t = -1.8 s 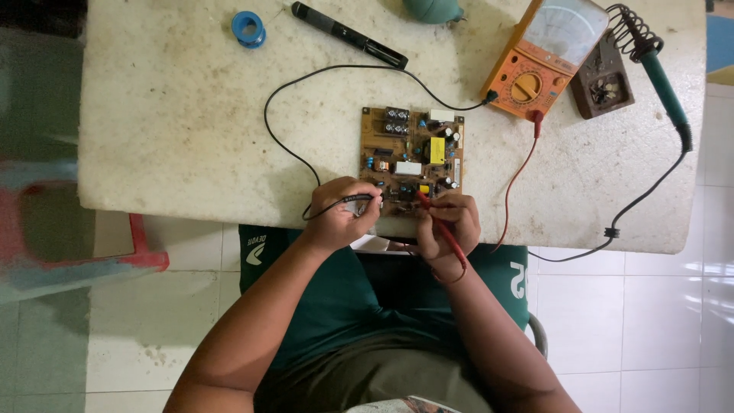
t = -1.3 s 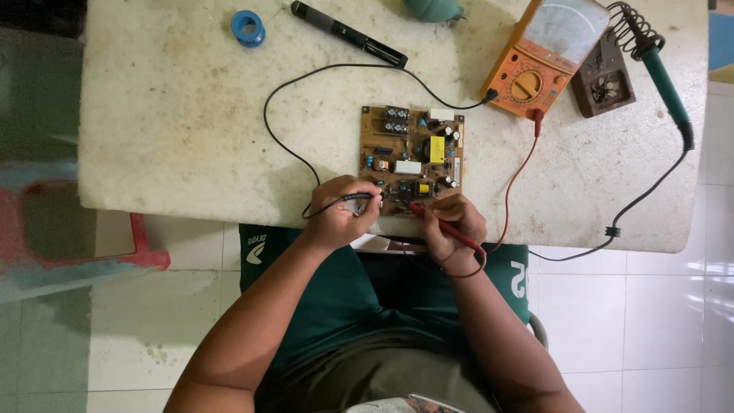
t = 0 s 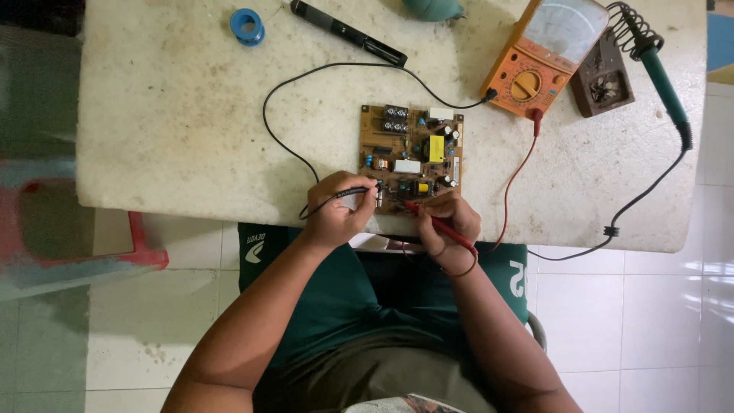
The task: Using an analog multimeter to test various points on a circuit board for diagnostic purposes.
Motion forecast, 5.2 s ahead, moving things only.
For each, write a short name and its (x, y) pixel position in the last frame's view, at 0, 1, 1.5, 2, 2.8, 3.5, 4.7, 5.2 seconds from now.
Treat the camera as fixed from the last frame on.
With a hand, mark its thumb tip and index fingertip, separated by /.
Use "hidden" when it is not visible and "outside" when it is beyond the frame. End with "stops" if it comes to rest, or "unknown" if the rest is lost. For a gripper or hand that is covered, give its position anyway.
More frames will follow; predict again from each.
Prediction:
red multimeter probe: (442, 226) (438, 227) (440, 226) (438, 236) (437, 229) (439, 227) (439, 228) (455, 235)
right hand: (421, 207)/(430, 215) (416, 214)/(426, 218) (413, 211)/(421, 214) (418, 219)/(421, 226) (415, 216)/(419, 222) (414, 214)/(419, 220) (414, 214)/(420, 220) (433, 219)/(442, 229)

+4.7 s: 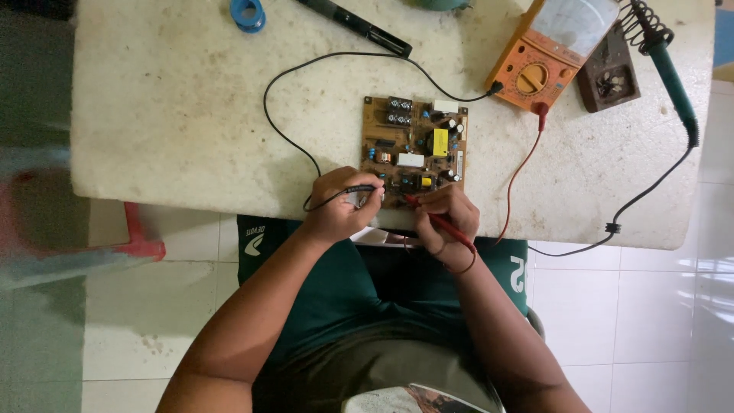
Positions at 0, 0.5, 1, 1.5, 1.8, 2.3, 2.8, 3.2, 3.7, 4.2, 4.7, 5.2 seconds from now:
red multimeter probe: (442, 223) (458, 230) (449, 234) (445, 234) (445, 233) (445, 233) (445, 232) (445, 232) (457, 241) stops
right hand: (416, 208)/(422, 214) (436, 214)/(445, 224) (428, 215)/(432, 225) (425, 211)/(429, 222) (426, 212)/(429, 223) (424, 215)/(427, 224) (423, 213)/(428, 223) (423, 213)/(427, 223) (436, 220)/(442, 231) stops

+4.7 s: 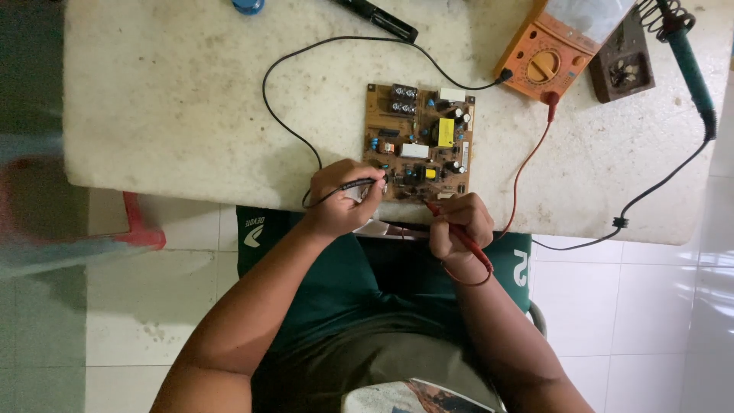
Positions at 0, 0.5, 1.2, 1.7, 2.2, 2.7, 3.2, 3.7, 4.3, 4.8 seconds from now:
black multimeter probe: (360, 182) (368, 185) (368, 182) (367, 182) (368, 182) (370, 182) (376, 197) (379, 202) (378, 202) (381, 191)
red multimeter probe: (461, 234) (461, 235) (476, 225) stops
left hand: (383, 178)/(382, 176) (387, 181)/(388, 183) (387, 180)/(388, 183) (388, 180)/(388, 180) (388, 182)/(388, 182) (393, 178)/(388, 180) (396, 193)/(397, 193) (396, 196)/(400, 195) (397, 196)/(400, 195) (398, 192)/(400, 189)
right hand: (442, 211)/(444, 222) (442, 212)/(443, 223) (451, 207)/(460, 212) (451, 214)/(461, 220) stops

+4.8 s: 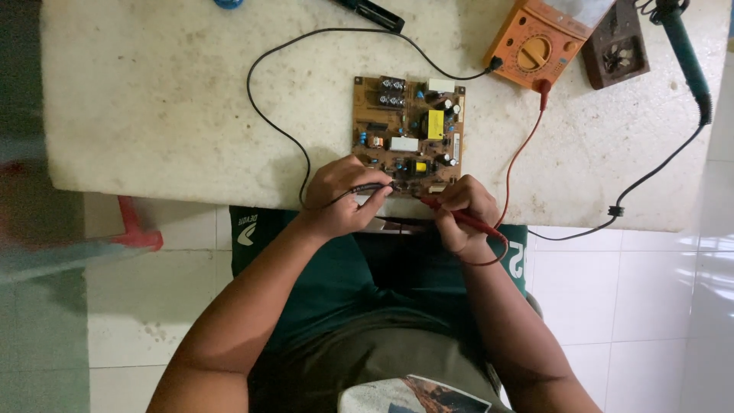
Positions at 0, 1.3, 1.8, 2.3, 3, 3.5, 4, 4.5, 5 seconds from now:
red multimeter probe: (463, 218) (456, 215) (457, 214) (457, 214) (457, 213) (457, 214) (457, 213) (488, 202) (482, 204)
right hand: (440, 206)/(447, 212) (433, 207)/(441, 209) (433, 207)/(442, 208) (432, 206)/(440, 208) (434, 205)/(442, 208) (433, 206)/(441, 209) (434, 204)/(442, 209) (465, 193)/(477, 197) (462, 195)/(469, 199)

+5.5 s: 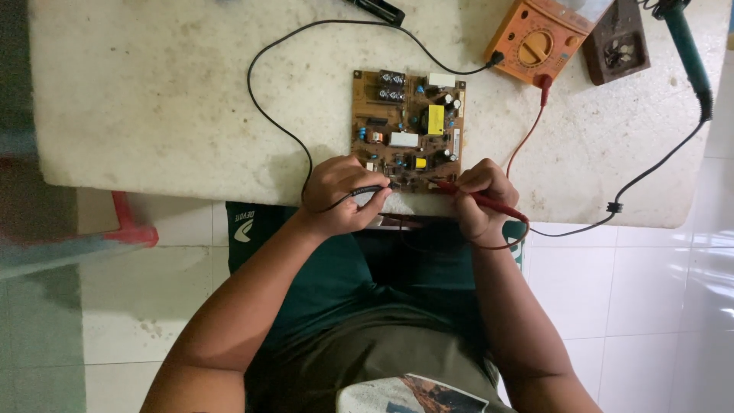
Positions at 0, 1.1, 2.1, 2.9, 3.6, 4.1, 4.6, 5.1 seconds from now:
red multimeter probe: (482, 201) (487, 201) (465, 229) (464, 232) (463, 232) (467, 231) (484, 202) (480, 202)
right hand: (462, 190)/(465, 194) (466, 190)/(474, 195) (452, 209)/(450, 220) (446, 207)/(450, 218) (446, 210)/(452, 218) (448, 207)/(453, 219) (463, 186)/(468, 196) (459, 191)/(463, 195)

